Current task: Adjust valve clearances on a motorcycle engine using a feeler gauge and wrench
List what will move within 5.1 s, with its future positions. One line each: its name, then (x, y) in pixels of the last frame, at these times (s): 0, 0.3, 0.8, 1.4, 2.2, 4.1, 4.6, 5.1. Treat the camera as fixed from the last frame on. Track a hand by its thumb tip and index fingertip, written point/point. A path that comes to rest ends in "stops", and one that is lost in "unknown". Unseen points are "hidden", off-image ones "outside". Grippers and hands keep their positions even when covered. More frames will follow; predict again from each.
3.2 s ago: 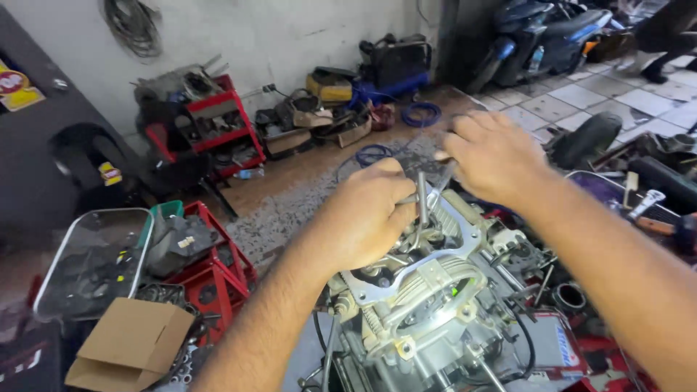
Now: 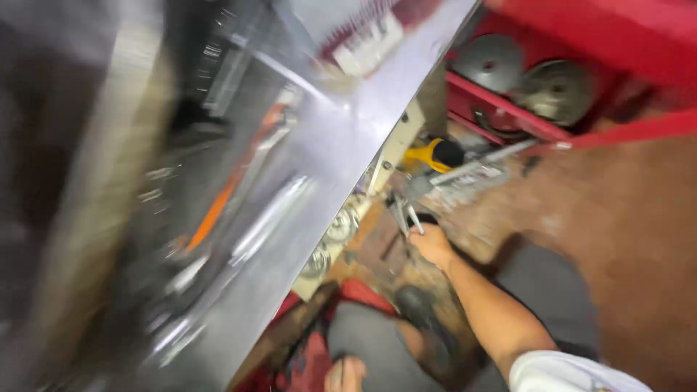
steel feeler gauge set: (407, 218) (445, 236) (441, 305) (402, 331) (303, 345) hidden hidden outside
small metal valve adjusting wrench: (342, 372) (368, 296) (351, 365) outside hidden hidden hidden hidden
left hand: (338, 374)/(349, 381) (383, 286)/(390, 298) (395, 378)/(383, 378) outside (208, 383)/outside outside unknown
right hand: (410, 239)/(408, 239) (437, 224)/(432, 223) (455, 310)/(430, 288) (392, 377)/(436, 225) (344, 313)/(347, 322) (473, 190)/(499, 138) (233, 324)/(331, 261) (341, 231)/(331, 242)

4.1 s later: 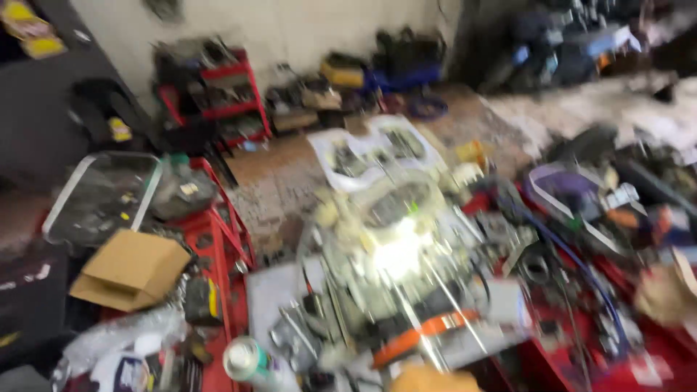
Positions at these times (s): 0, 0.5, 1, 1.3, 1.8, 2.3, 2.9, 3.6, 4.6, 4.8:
steel feeler gauge set: hidden (496, 365) (502, 374) (484, 363) (496, 336) (505, 243) (434, 149) (432, 177) (439, 153) (433, 159)
small metal valve adjusting wrench: hidden (483, 335) (470, 320) (458, 322) (464, 329) (414, 229) (368, 138) (368, 129) stops
left hand: (456, 372)/(460, 386) (506, 343)/(476, 340) (497, 329)/(476, 331) (487, 330)/(460, 330) (478, 327)/(460, 328) (381, 215)/(380, 188) (370, 142)/(367, 144) (371, 129)/(374, 133) (375, 135)/(376, 132) (373, 137)/(377, 136)
right hand: (521, 362)/(533, 346) (468, 368)/(497, 362) (500, 355)/(488, 357) (514, 378)/(503, 382) (458, 331)/(461, 327) (496, 255)/(495, 224) (437, 183)/(416, 169) (431, 227)/(428, 195) (418, 193)/(413, 175) (415, 208)/(414, 189)

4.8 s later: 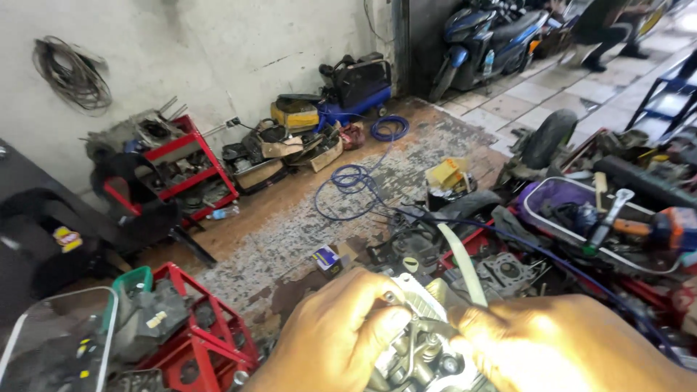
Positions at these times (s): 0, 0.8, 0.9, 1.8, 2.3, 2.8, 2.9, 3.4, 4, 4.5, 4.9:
small metal valve adjusting wrench: (391, 298) hidden hidden (415, 290) (421, 292) (417, 294) (420, 293) (412, 294) (421, 292) (437, 302) (428, 293)
left hand: (397, 310)/(399, 298) (424, 301)/(402, 305) (433, 302)/(402, 309) (425, 303)/(402, 299) (422, 299)/(418, 297) (425, 303)/(403, 303) (427, 305)/(401, 301) (421, 309)/(414, 300) (429, 303)/(414, 300) (440, 294)/(419, 290) (437, 303)/(424, 295)
right hand: (470, 367)/(456, 331) (490, 360)/(498, 357) (493, 362)/(484, 347) (499, 358)/(477, 342) (483, 372)/(486, 352) (483, 389)/(479, 344) outside/(474, 347) outside/(490, 359) (478, 386)/(486, 349) (478, 360)/(486, 339) (469, 370)/(483, 346)

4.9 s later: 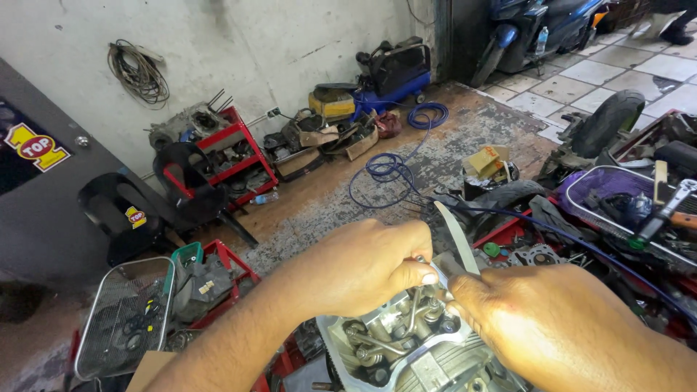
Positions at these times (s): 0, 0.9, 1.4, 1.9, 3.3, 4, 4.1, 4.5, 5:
steel feeler gauge set: (466, 255) (448, 257) (449, 255) (448, 255) (445, 250) (452, 247) (451, 247) (451, 248) (450, 256)
small metal valve adjusting wrench: (423, 265) hidden hidden hidden hidden (413, 254) (413, 255) (410, 257) (407, 272)
left hand: (429, 274)/(420, 266) (393, 279)/(388, 292) (390, 279)/(385, 286) (394, 273)/(386, 285) (394, 272)/(395, 280) (411, 258)/(404, 256) (415, 258)/(406, 257) (416, 262)/(402, 262) (409, 277)/(412, 272)
right hand: (463, 343)/(479, 323) (472, 324)/(464, 314) (474, 315)/(463, 308) (474, 313)/(464, 309) (474, 306)/(463, 301) (480, 304)/(474, 299) (479, 305)/(473, 300) (480, 308)/(476, 306) (486, 314)/(475, 312)

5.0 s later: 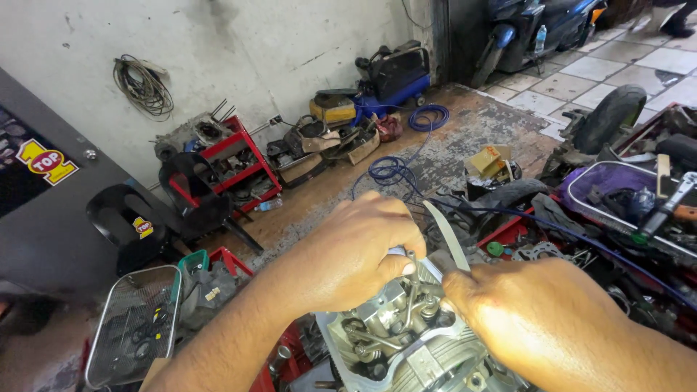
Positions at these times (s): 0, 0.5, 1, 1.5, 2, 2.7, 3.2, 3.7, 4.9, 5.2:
steel feeler gauge set: (455, 249) (462, 261) (481, 279) (480, 280) (477, 287) (469, 289) (422, 281) (421, 267) stops
small metal valve adjusting wrench: (412, 262) (397, 266) (388, 273) (379, 279) (371, 286) (390, 286) (381, 285) (372, 265) (371, 274) (371, 281)
left hand: (413, 268)/(417, 262) (398, 274)/(400, 270) (392, 291)/(383, 288) (381, 287)/(387, 278) (367, 275)/(364, 278) (387, 275)/(383, 276) (377, 270)/(371, 275) (371, 266)/(367, 260) (371, 273)/(356, 272) (372, 281)/(362, 277)
right hand: (492, 308)/(480, 305) (451, 376)/(459, 314) (471, 350)/(458, 304) (459, 344)/(454, 314) (464, 347)/(447, 311) (455, 352)/(436, 309) (412, 340)/(396, 307) (409, 322)/(395, 289) stops

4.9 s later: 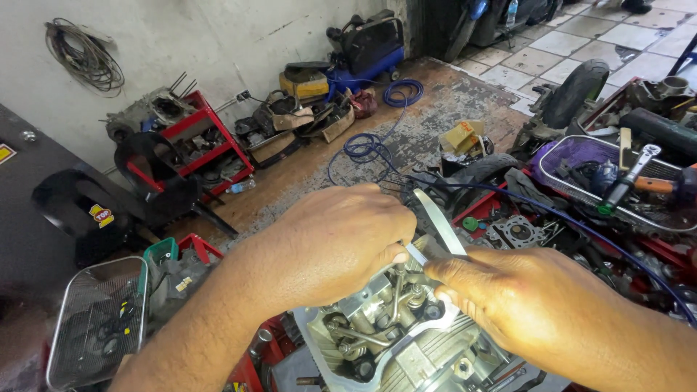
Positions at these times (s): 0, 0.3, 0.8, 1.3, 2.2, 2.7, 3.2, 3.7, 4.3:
steel feeler gauge set: (448, 236) (449, 236) (455, 234) (447, 230) (451, 227) (445, 226) (444, 230) (449, 228) (450, 220)
small metal valve adjusting wrench: (401, 253) (401, 261) (396, 252) (399, 236) (407, 250) (401, 247) (390, 240) (392, 240) (383, 236)
left hand: (401, 252)/(384, 252) (403, 261)/(389, 257) (390, 258)/(398, 245) (402, 247)/(419, 230) (410, 251)/(400, 246) (402, 250)/(395, 249) (384, 229)/(381, 235) stops
right hand: (444, 303)/(417, 265) (447, 302)/(421, 266) (452, 297)/(437, 272) (444, 295)/(428, 268) (449, 297)/(425, 258) (445, 295)/(422, 258) (441, 296)/(421, 267) (447, 296)/(420, 273) (444, 288)/(422, 263)

